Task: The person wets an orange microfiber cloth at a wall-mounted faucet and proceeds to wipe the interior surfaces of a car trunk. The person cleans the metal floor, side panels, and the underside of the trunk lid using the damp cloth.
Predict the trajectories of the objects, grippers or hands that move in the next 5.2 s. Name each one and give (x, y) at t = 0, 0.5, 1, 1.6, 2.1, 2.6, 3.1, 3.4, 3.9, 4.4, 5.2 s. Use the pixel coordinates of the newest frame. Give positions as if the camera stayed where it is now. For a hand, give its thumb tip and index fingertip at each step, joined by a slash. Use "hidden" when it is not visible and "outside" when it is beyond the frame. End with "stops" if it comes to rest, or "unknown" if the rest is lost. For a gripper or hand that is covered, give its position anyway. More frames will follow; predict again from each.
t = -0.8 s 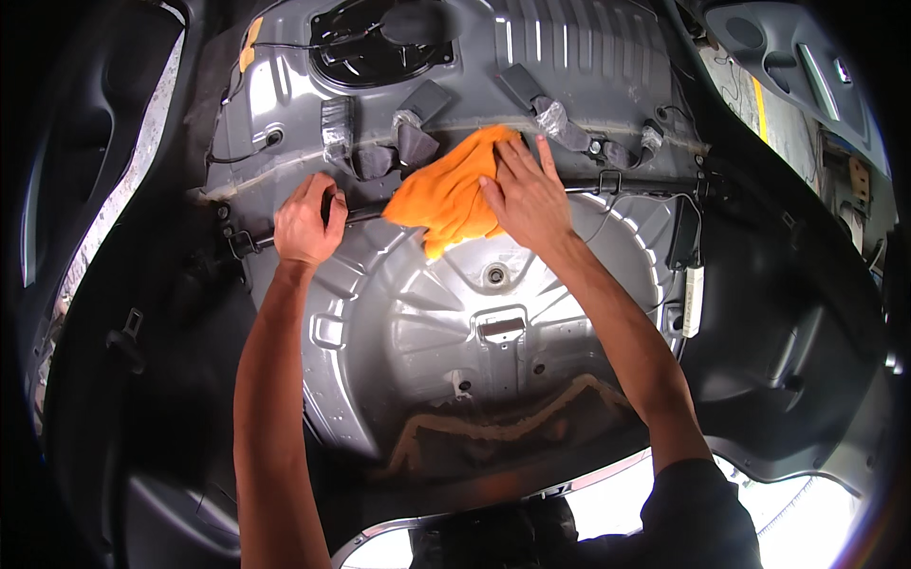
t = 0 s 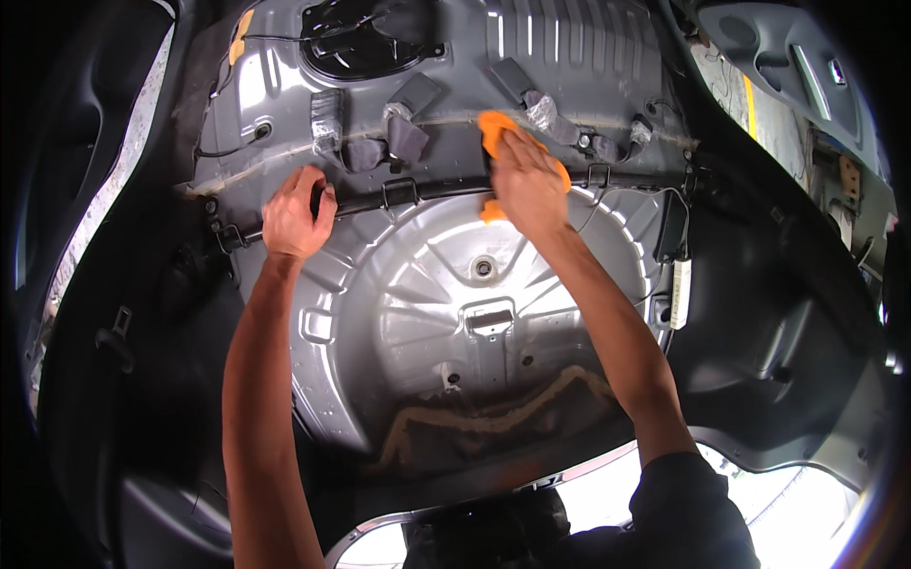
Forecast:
orange microfiber cloth: (510, 154) (547, 184) (523, 185) (515, 196) (518, 192) (519, 200) (522, 188) (518, 198) (517, 200) (515, 198) (479, 210)
right hand: (504, 160)/(505, 139) (562, 140)/(556, 119) (536, 156)/(530, 140) (545, 161)/(539, 147) (534, 146)/(520, 137) (537, 153)/(525, 146) (524, 141)/(522, 121) (518, 150)/(520, 130) (518, 156)/(514, 149) (486, 160)/(484, 160) (472, 158)/(461, 158)

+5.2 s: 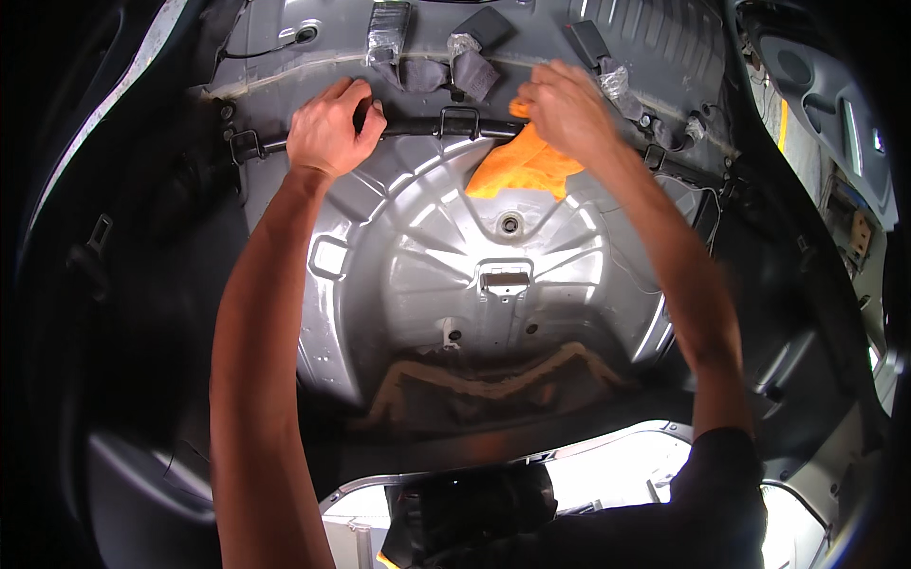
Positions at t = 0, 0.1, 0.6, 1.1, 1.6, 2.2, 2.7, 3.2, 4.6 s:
orange microfiber cloth: (527, 161) (519, 158) (542, 135) (571, 162) (589, 175) (540, 360) (403, 376) (401, 309) (311, 333)
left hand: (369, 107)/(361, 104) (375, 102)/(365, 99) (374, 101)/(365, 97) (370, 101)/(359, 99) (381, 88)/(364, 90) (513, 373)/(499, 349) (417, 422)/(404, 410) (412, 460)/(403, 449) (404, 454)/(384, 439)
right hand: (530, 106)/(517, 104) (505, 101)/(488, 98) (479, 124)/(474, 97) (633, 139)/(625, 127) (632, 169)/(629, 148) (589, 369)/(597, 356) (437, 359)/(423, 351) (392, 315)/(390, 303) (318, 385)/(315, 375)

